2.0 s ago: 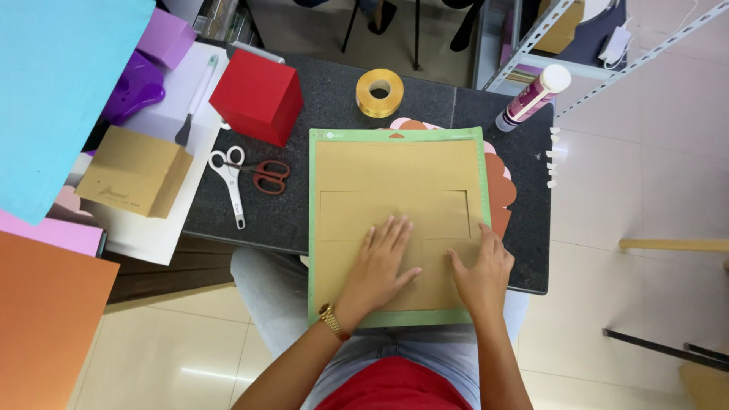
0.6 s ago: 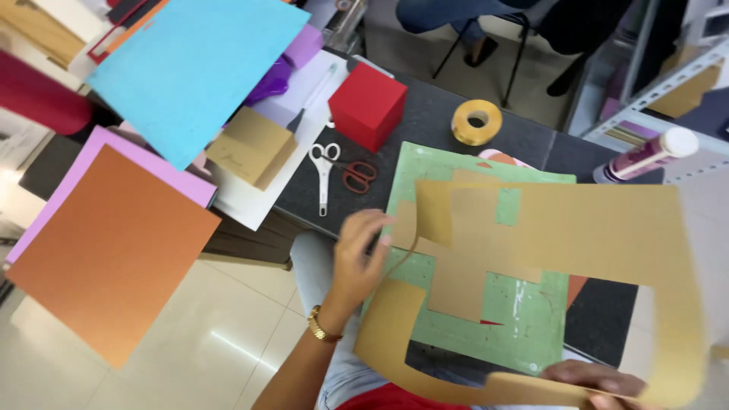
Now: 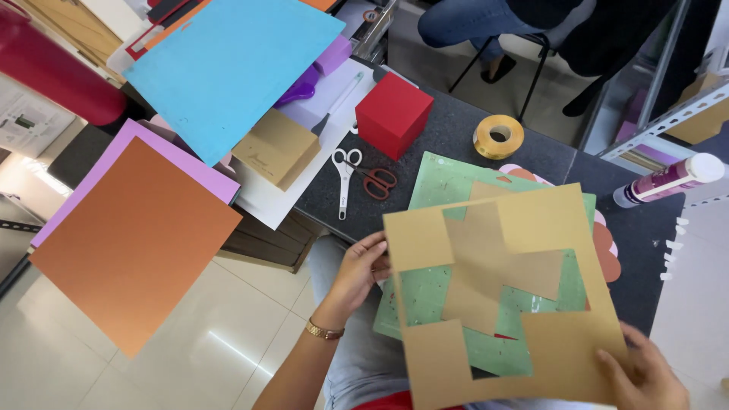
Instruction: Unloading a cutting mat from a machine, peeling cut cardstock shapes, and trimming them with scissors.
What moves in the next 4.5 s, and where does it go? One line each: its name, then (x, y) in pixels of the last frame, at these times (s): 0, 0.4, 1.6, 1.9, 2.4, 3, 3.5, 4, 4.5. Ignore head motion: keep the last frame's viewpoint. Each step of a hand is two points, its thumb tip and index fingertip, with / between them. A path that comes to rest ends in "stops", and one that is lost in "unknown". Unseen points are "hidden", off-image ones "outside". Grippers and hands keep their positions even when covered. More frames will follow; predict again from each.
red-handled scissors: (371, 179) (376, 178) (521, 346) (532, 344) (529, 347) (540, 307) (524, 305) (533, 299) (556, 330)
tan cardstock sheet: (507, 296) (510, 296) (508, 330) (508, 333) (517, 333) (512, 327) (508, 322) (520, 330) (531, 366)
tan cardstock square: hidden hidden hidden hidden hidden hidden hidden (487, 280) (402, 127)
left hand: (387, 245)/(393, 233) (424, 275)/(405, 242) (456, 301)/(479, 278) (465, 317)/(494, 293) (470, 328)/(497, 289) (458, 292)/(464, 263) (455, 288)/(458, 257) (461, 297)/(467, 267) (391, 148)/(387, 122)
right hand: (599, 348)/(615, 323) (399, 192)/(400, 185) (512, 370)/(541, 367) (521, 372)/(561, 370) (517, 368)/(563, 372) (540, 321)/(511, 323) (522, 311)/(501, 326) (523, 296)/(496, 325) (545, 332)/(527, 334)

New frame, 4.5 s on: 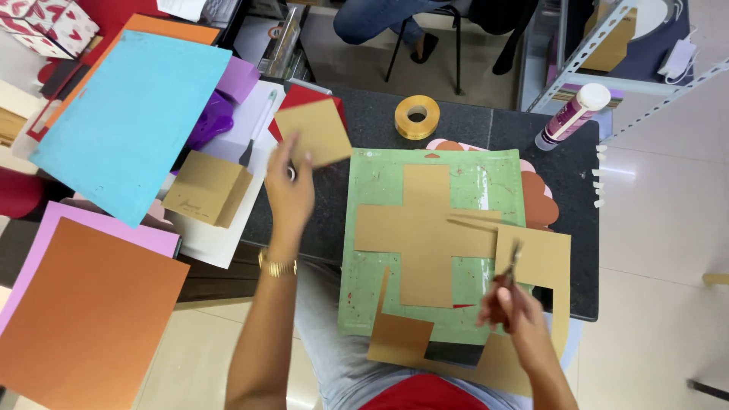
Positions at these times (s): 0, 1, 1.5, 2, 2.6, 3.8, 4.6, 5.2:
red-handled scissors: (508, 285) (581, 332) (572, 133) (439, 239) (430, 224) (432, 225) (474, 303) (476, 311)
tan cardstock sheet: (501, 325) (499, 322) (513, 210) (456, 225) (453, 233) (502, 263) stops
tan cardstock square: (313, 134) (304, 113) stops
tan cardstock square: hidden hidden hidden hidden hidden (386, 223) (449, 217) (466, 237)
left hand: (308, 157)/(297, 134) (530, 251)/(517, 209) (441, 169)/(428, 163) (384, 211)/(378, 214) (388, 224)/(384, 226) (372, 238)/(358, 205) (406, 282)/(427, 236) (404, 298)/(436, 254)
right hand: (501, 289)/(488, 296) (561, 330)/(580, 327) (563, 150)/(581, 133) (424, 234)/(427, 255) (416, 222)/(405, 237) (423, 217)/(418, 238) (493, 315)/(507, 320) (488, 319)/(501, 337)

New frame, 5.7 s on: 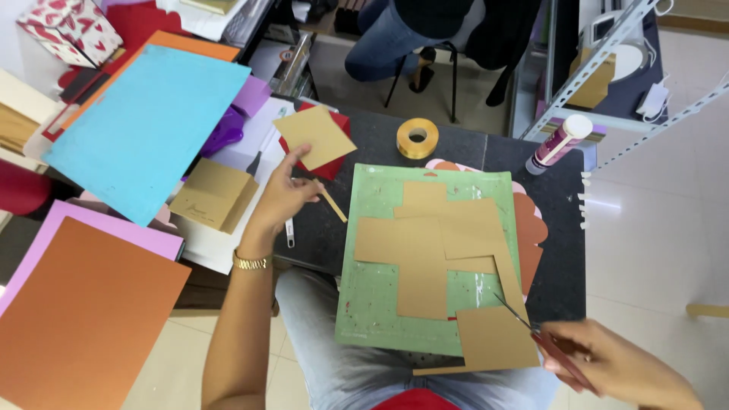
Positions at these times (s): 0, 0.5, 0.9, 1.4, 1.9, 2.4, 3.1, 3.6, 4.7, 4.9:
red-handled scissors: (544, 342) (554, 310) (534, 304) (615, 265) (616, 295) (468, 323) (452, 318) (452, 317) (634, 301) (667, 301)
tan cardstock sheet: (484, 279) (484, 279) (484, 279) (478, 270) (497, 275) (493, 283) (488, 283) (487, 282) (482, 259) (408, 226)
thin tan cardstock strip: (331, 203) (352, 210) (502, 303) hidden hidden hidden hidden hidden hidden hidden
short tan cardstock strip: hidden hidden hidden hidden hidden hidden hidden (392, 298) (555, 273) (625, 274)
left hand: (321, 187)/(310, 146) (343, 194)/(338, 156) (498, 295)/(504, 268) (451, 236)/(438, 201) (434, 228)/(444, 218) (421, 282)/(456, 257) (422, 298)/(457, 267) (421, 303)/(456, 273) (423, 261)/(429, 225) (343, 218)/(333, 208)
right hand: (534, 361)/(537, 369) (528, 334)/(531, 318) (504, 307)/(518, 315) (603, 269)/(607, 272) (598, 294)/(591, 308) (452, 331)/(478, 355) (459, 327)/(448, 344) (448, 328)/(460, 348) (581, 293)/(596, 303) (640, 286)/(647, 290)

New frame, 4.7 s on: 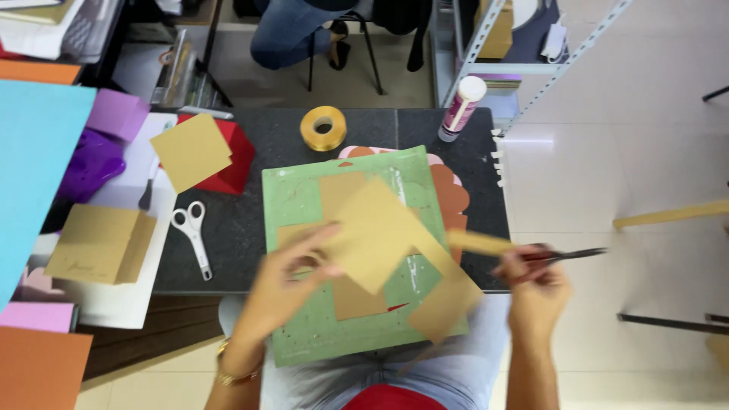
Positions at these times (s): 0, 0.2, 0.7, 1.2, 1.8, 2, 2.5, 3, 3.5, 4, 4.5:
red-handled scissors: (552, 255) (587, 241) (473, 244) (360, 293) (359, 283) (357, 283) (358, 283) (382, 269) (501, 300) (484, 311) (443, 323)
tan cardstock sheet: (399, 253) (320, 233) (353, 263) (355, 268) (352, 266) (353, 265) (406, 253) (406, 253) (406, 253) (409, 252) (419, 257)
tan cardstock square: hidden hidden hidden hidden hidden hidden (311, 283) (236, 220) (186, 151) stops
short tan cardstock strip: (481, 243) (548, 223) hidden hidden hidden hidden hidden hidden hidden hidden hidden
left hand: (337, 272)/(337, 230) (247, 242)/(232, 233) (274, 283)/(273, 268) (283, 301)/(278, 276) (288, 305)/(282, 276) (287, 304)/(281, 275) (289, 306)/(283, 277) (211, 244)/(173, 223) (198, 176)/(169, 147) (386, 253)/(376, 231) (367, 252)/(388, 246)
right hand: (506, 257)/(521, 264) (562, 231)/(568, 235) (454, 253)/(454, 259) (355, 296)/(359, 327) (347, 281)/(344, 312) (345, 283)/(343, 307) (344, 276)/(339, 301) (372, 272)/(376, 296) (486, 294)/(480, 317) (471, 308)/(472, 333) (435, 326)/(442, 348)

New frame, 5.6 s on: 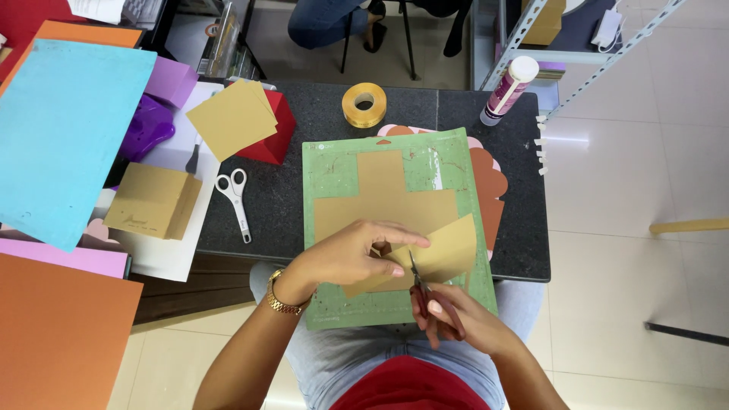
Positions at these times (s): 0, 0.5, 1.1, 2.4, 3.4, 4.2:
red-handled scissors: (425, 296) (423, 290) (480, 289) (603, 221) (513, 264) (598, 234)
tan cardstock sheet: (439, 253) (441, 248) (457, 192) (436, 219) (475, 241) (305, 193)
small tan cardstock scrap: hidden (366, 275) (403, 242) hidden hidden hidden
left hand: (401, 273)/(430, 248) (395, 267)/(423, 244) (412, 259)/(420, 202) (405, 240)/(404, 229) (444, 257)/(443, 237) (286, 219)/(278, 207)
right hand: (426, 301)/(420, 316) (414, 299)/(430, 317) (449, 297)/(459, 284) (588, 215)/(586, 219) (501, 258)/(498, 282) (571, 223)/(574, 223)

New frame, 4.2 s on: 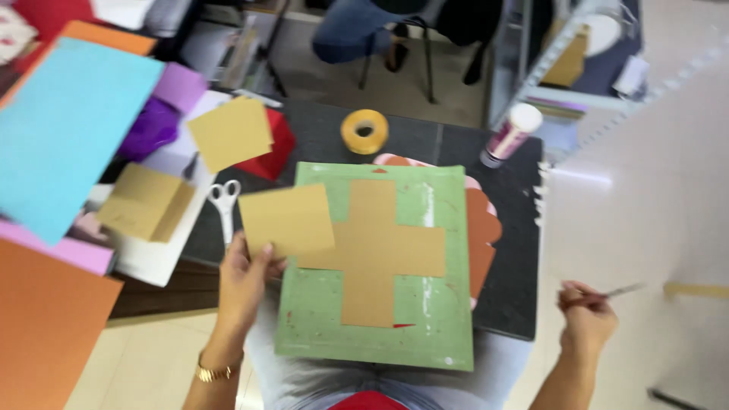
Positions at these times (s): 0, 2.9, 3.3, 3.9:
red-handled scissors: (595, 297) (257, 232) stops
tan cardstock sheet: (288, 222) outside stops
right hand: (568, 281)/(571, 281) (257, 244)/(267, 236) (368, 249)/(379, 234) (405, 272)/(431, 254)

